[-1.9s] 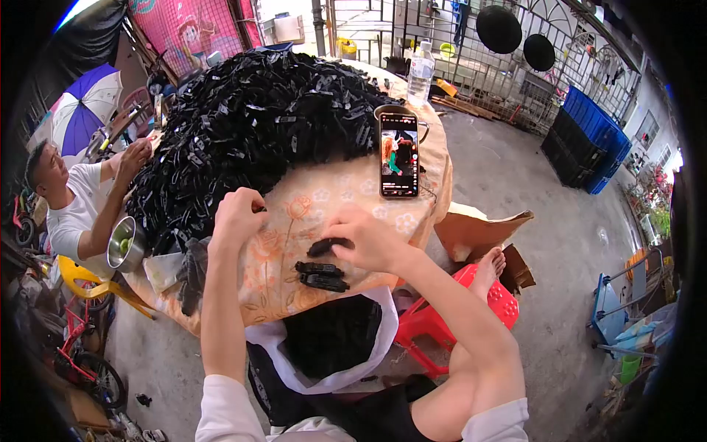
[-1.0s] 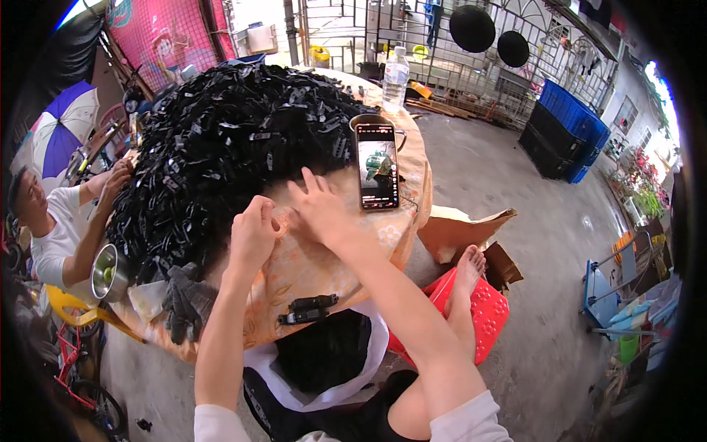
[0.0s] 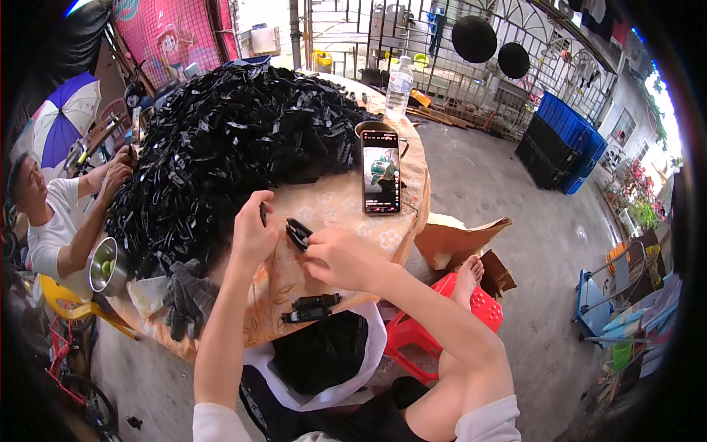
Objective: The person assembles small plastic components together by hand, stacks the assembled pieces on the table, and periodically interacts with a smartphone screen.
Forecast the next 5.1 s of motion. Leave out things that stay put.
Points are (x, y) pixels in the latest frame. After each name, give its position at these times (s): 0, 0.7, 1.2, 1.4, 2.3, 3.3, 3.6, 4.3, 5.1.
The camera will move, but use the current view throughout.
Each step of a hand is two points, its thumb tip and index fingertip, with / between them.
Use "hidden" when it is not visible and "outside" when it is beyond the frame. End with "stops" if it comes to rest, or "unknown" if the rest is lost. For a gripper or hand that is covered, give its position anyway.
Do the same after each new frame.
black plastic shell piece: (300, 229) (321, 235) (332, 235) (330, 232) (333, 227) (327, 236) (329, 236) (329, 236) (338, 234)
black plastic shell piece: (296, 239) (315, 253) stops
small black plastic cover: (263, 213) (293, 208) (313, 224) (318, 230) hidden hidden hidden hidden hidden
left hand: (266, 212)/(269, 196) (293, 213)/(290, 197) (314, 230)/(311, 215) (323, 238)/(323, 221) (325, 235)/(327, 218) (317, 238)/(318, 232) (318, 238)/(320, 230) stops
right hand: (310, 268)/(317, 261) (333, 242)/(331, 230) (336, 243)/(329, 214) (337, 237)/(330, 217) (336, 235)/(329, 219) (340, 240)/(329, 229) (339, 240)/(330, 227) (342, 239)/(337, 226) (348, 235)/(337, 222)

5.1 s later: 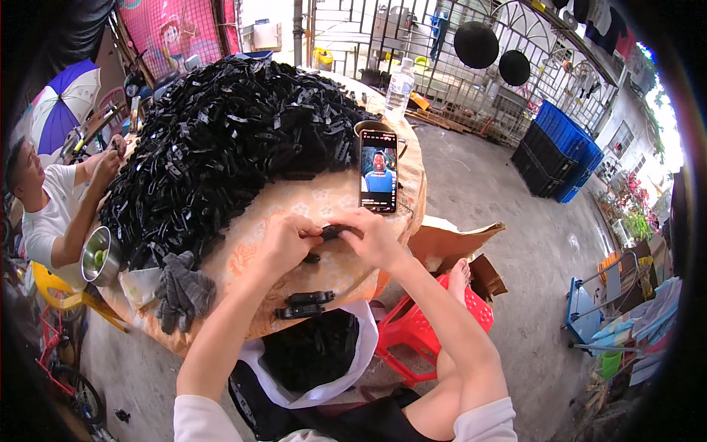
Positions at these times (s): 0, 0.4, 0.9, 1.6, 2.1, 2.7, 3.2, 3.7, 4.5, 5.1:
black plastic shell piece: (334, 231) (333, 231) (335, 230) (325, 238) (331, 237) (326, 253) (333, 256) (330, 283) stops
black plastic shell piece: (312, 257) (312, 257) (312, 257) (298, 253) (289, 242) (297, 247) stops
left hand: (317, 239)/(319, 228) (320, 239)/(317, 232) (322, 239)/(318, 232) (287, 254)/(293, 245) (287, 241)/(292, 235) (277, 216)/(278, 198) (271, 213)/(277, 209) (281, 208)/(281, 198) (277, 194)/(275, 198) (279, 197)/(276, 206)
right hand: (343, 233)/(333, 219) (341, 232)/(335, 220) (345, 232)/(338, 221) (337, 230)/(333, 216) (309, 184)/(302, 174) (321, 237)/(322, 232) (328, 238)/(325, 229) (319, 241)/(320, 233) (319, 213)/(316, 207) (331, 227)/(320, 218)

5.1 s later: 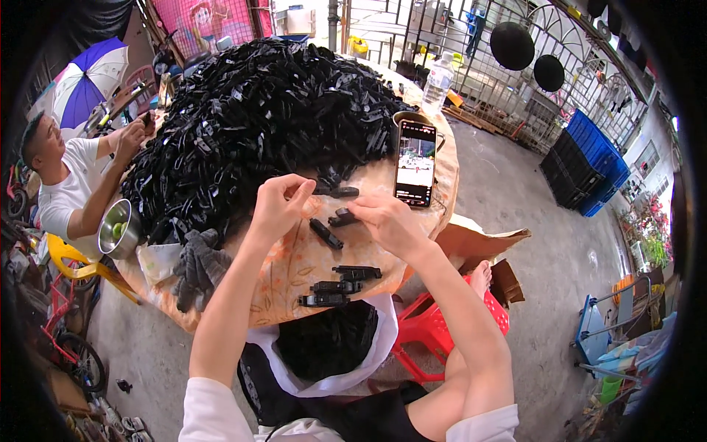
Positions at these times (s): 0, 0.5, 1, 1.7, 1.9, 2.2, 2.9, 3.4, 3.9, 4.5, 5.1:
black plastic shell piece: (326, 233) (326, 233) (326, 233) (326, 233) (326, 233) (321, 223) (317, 224) (316, 221) (324, 228) (325, 229) (331, 237)
left hand: (311, 182)/(308, 190) (313, 184)/(309, 188) (309, 187)/(310, 186) (325, 200)/(328, 191) (327, 203)/(331, 198) (292, 175)/(296, 178) (309, 187)/(310, 188) (310, 191)/(311, 190) (322, 208)/(328, 205) (324, 219)/(328, 218) (325, 218)/(330, 214)
right hand: (362, 217)/(351, 206) (366, 222)/(353, 212) (357, 220)/(348, 210) (335, 184)/(329, 188) (331, 184)/(331, 183) (323, 232)/(327, 217) (326, 235)/(328, 235) (325, 231)/(323, 230) (329, 240)/(329, 234) (327, 239)/(329, 234) (365, 212)/(354, 198)

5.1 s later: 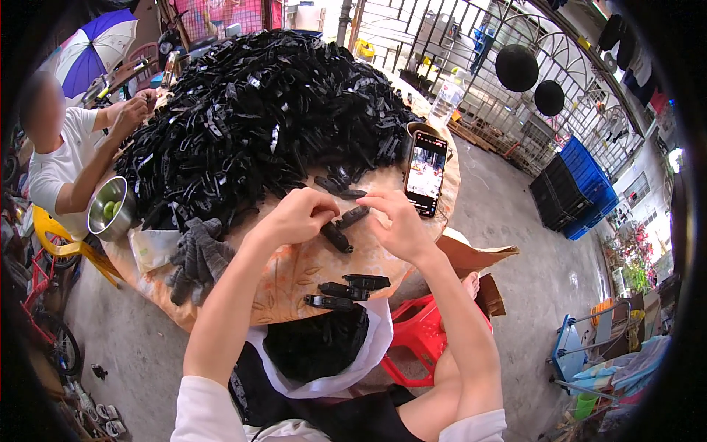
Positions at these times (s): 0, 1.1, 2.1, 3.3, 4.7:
black plastic shell piece: (352, 217) (346, 238) stops
black plastic shell piece: hidden (346, 203) (333, 207) (345, 212) (341, 219)
left hand: (331, 217)/(336, 213) (293, 193)/(301, 175) (301, 198)/(310, 186) (327, 219)/(338, 200) (330, 221)/(336, 211)
right hand: (372, 215)/(362, 201) (354, 212)/(354, 200) (352, 207)/(349, 198) (351, 221)/(346, 205) (347, 225)/(340, 215)

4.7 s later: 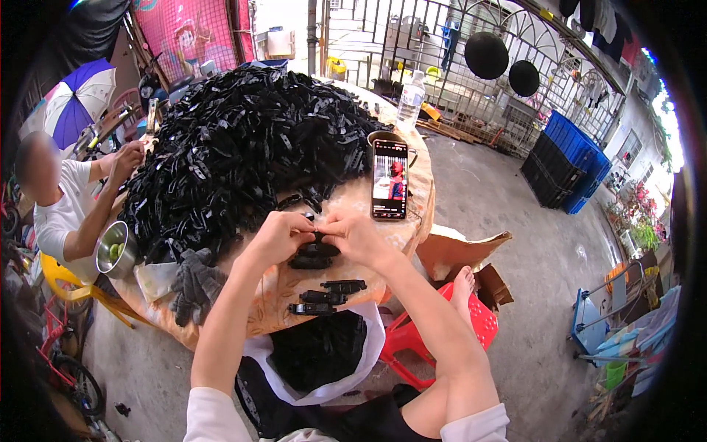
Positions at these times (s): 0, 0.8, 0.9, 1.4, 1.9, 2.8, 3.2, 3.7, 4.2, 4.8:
black plastic shell piece: hidden hidden hidden hidden (290, 200) (291, 220) (289, 215) (307, 195) (305, 197) (301, 201)
left hand: (309, 238)/(314, 228) (308, 243)/(313, 233) (308, 243)/(313, 231) (277, 250)/(286, 232) (284, 224)/(290, 201) (294, 228)/(295, 213) (291, 220)/(291, 202) (308, 214)/(304, 179) (299, 211)/(303, 187) (286, 198)/(293, 191)
right hand: (325, 240)/(317, 231) (325, 239)/(322, 231) (322, 231)/(320, 223) (325, 197)/(327, 192) (332, 197)/(332, 185) (330, 190)/(336, 180) (322, 191)/(330, 184) (304, 206)/(302, 216) (320, 209)/(309, 202) (318, 202)/(312, 193)

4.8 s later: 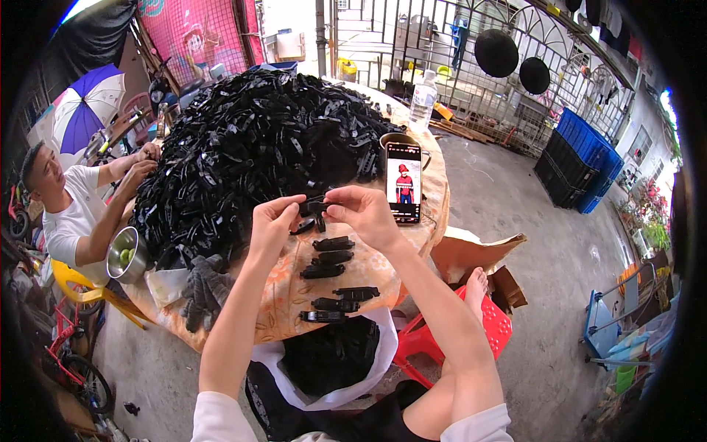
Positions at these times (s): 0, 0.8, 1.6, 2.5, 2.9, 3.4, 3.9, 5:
black plastic assembly: (323, 316) (323, 316) (323, 316) (323, 316) (328, 330) hidden hidden hidden
black plastic shell piece: (323, 271) (323, 271) (323, 271) (323, 273) (329, 305) stops
black plastic shell piece: (333, 257) (333, 257) (333, 257) (333, 264) (336, 295) stops
black plastic shell piece: (334, 243) (334, 243) (334, 243) (333, 255) (335, 286) stops
left hand: (298, 203)/(305, 196) (312, 215)/(309, 197) (311, 210)/(314, 199) (327, 234)/(326, 239) (332, 239)/(333, 250) (285, 224)/(286, 213) (299, 233)/(304, 226) (270, 201)/(278, 185)
right hand: (330, 207)/(323, 198) (319, 218)/(323, 205) (405, 183)/(407, 191) (337, 236)/(335, 238) (334, 254)/(341, 262) (331, 258)/(332, 260) (325, 232)/(328, 214) (334, 210)/(336, 197)

